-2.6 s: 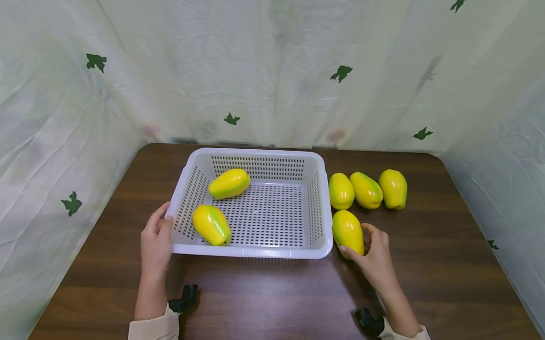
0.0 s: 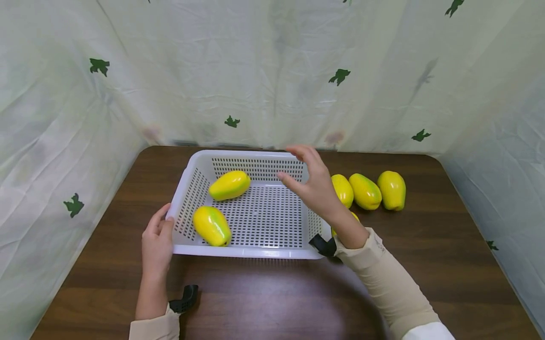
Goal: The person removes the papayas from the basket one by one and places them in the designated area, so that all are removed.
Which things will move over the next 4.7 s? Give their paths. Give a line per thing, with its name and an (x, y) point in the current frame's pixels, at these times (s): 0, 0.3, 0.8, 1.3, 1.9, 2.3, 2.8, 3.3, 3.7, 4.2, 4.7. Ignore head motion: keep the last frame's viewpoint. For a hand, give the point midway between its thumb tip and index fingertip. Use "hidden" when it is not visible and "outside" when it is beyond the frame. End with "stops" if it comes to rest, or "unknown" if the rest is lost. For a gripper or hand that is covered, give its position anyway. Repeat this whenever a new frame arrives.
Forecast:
yellow-green papaya: (230, 186) (230, 186) (230, 186) (230, 186) (228, 185) (227, 183) (227, 183) (228, 180) (229, 175) (233, 169) (238, 164)
right hand: (274, 162) (252, 163) (236, 166) (233, 173) (228, 181) (226, 181) (225, 180) (228, 178) (230, 174) (237, 169) (244, 166)

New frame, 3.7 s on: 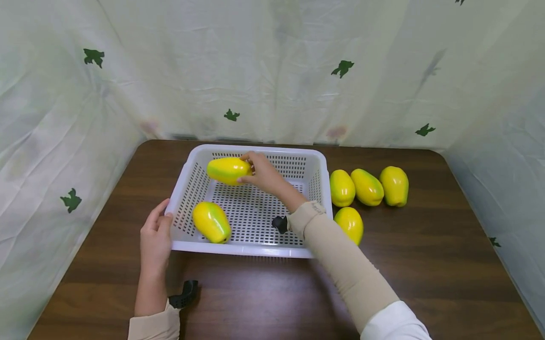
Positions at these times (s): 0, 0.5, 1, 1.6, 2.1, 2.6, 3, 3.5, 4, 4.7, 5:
yellow-green papaya: (229, 171) (233, 165) (239, 160) (257, 154) (275, 153) (305, 153) (333, 169) (355, 186) (374, 208) (377, 227) (375, 227)
right hand: (231, 170) (237, 165) (245, 162) (264, 158) (284, 160) (315, 163) (341, 179) (362, 200) (379, 221) (379, 240) (377, 239)

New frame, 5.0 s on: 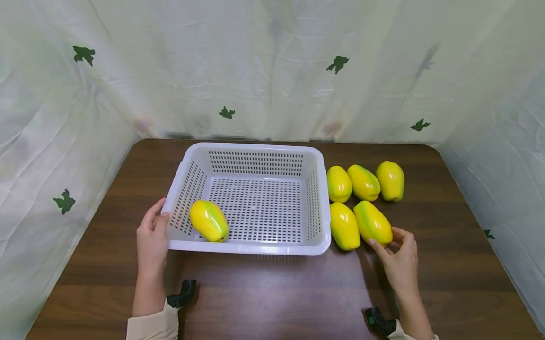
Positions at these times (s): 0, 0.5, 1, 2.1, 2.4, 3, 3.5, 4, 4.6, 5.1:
right hand: (374, 235) (376, 232) (380, 221) (361, 180) (337, 168) (272, 161) (233, 165) (209, 182) (198, 210) (200, 218)

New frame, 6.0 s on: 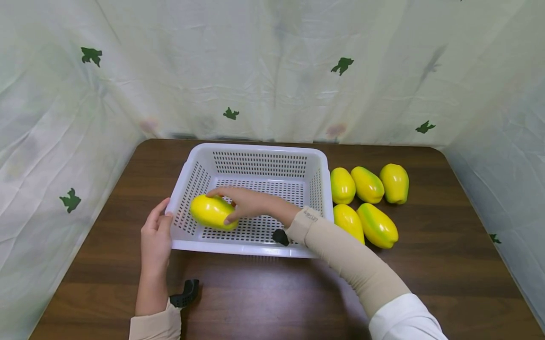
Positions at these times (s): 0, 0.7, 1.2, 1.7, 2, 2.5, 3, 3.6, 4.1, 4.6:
yellow-green papaya: (214, 212) (219, 200) (230, 191) (246, 185) (264, 180) (292, 182) (322, 182) (356, 186) (378, 193) (398, 203)
right hand: (208, 209) (217, 197) (229, 188) (245, 184) (265, 180) (293, 181) (324, 183) (359, 189) (380, 196) (398, 204)

